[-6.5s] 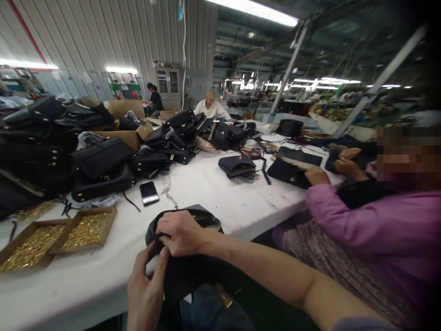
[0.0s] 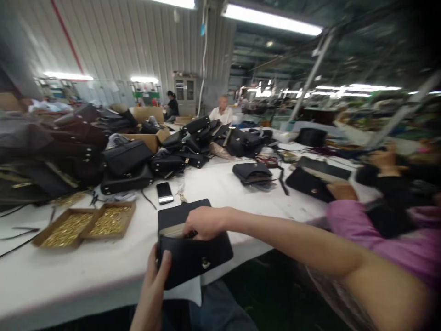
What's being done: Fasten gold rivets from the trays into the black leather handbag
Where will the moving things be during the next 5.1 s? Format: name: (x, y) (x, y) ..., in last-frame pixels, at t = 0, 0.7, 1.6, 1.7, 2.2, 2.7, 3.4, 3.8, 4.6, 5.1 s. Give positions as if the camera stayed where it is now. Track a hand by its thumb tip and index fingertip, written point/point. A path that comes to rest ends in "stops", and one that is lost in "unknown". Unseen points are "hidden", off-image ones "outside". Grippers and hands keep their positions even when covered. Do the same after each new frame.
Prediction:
black leather handbag: (193, 246) (198, 272) (219, 320) (219, 320) (218, 312) (220, 314) (201, 235) (191, 222) stops
left hand: (171, 245)/(169, 236) (172, 280)/(171, 270) outside/(181, 316) outside/(184, 313) outside/(191, 307) outside/(194, 309) (179, 260)/(181, 240) (171, 235)/(172, 230) (172, 241)/(171, 232) (171, 242)/(164, 231)
right hand: (194, 239)/(189, 240) (182, 288)/(184, 288) (198, 320)/(202, 330) (198, 319)/(199, 329) (194, 324)/outside outside (179, 255)/(170, 260) (172, 234)/(164, 236) (173, 238)/(165, 239) (173, 239)/(167, 241)

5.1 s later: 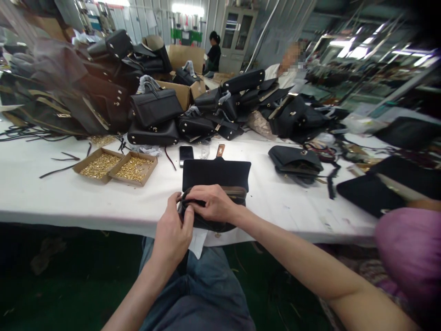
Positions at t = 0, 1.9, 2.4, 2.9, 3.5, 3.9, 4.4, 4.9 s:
black leather handbag: (215, 196) (211, 196) (212, 196) (211, 200) (212, 200) (210, 200) stops
small gold rivet: hidden hidden (130, 169) (155, 153) hidden hidden hidden hidden
left hand: (189, 207)/(183, 193) (195, 207)/(202, 199) (195, 214)/(203, 201) (183, 210)/(189, 207) (184, 205)/(190, 212) (185, 204)/(189, 209) (184, 199)/(187, 205) (187, 208)/(186, 189)
right hand: (191, 204)/(185, 204) (137, 180)/(136, 177) (131, 170)/(129, 169) (159, 158)/(153, 157) (195, 206)/(191, 210) (194, 203)/(189, 206) stops

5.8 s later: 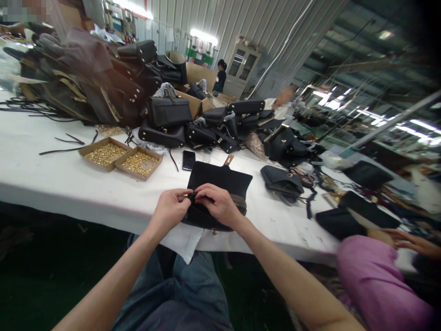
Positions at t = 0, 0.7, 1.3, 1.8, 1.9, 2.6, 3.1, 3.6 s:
left hand: (190, 201)/(194, 193) (189, 203)/(196, 195) (187, 204)/(194, 196) (186, 205)/(186, 194) (186, 205)/(186, 196) (184, 207)/(187, 201) stops
right hand: (200, 199)/(197, 201) (197, 199)/(192, 201) (196, 202)/(185, 199) (197, 203)/(190, 202) (198, 204)/(191, 204) (199, 212)/(204, 217) (199, 206)/(202, 210) (195, 201)/(199, 205)

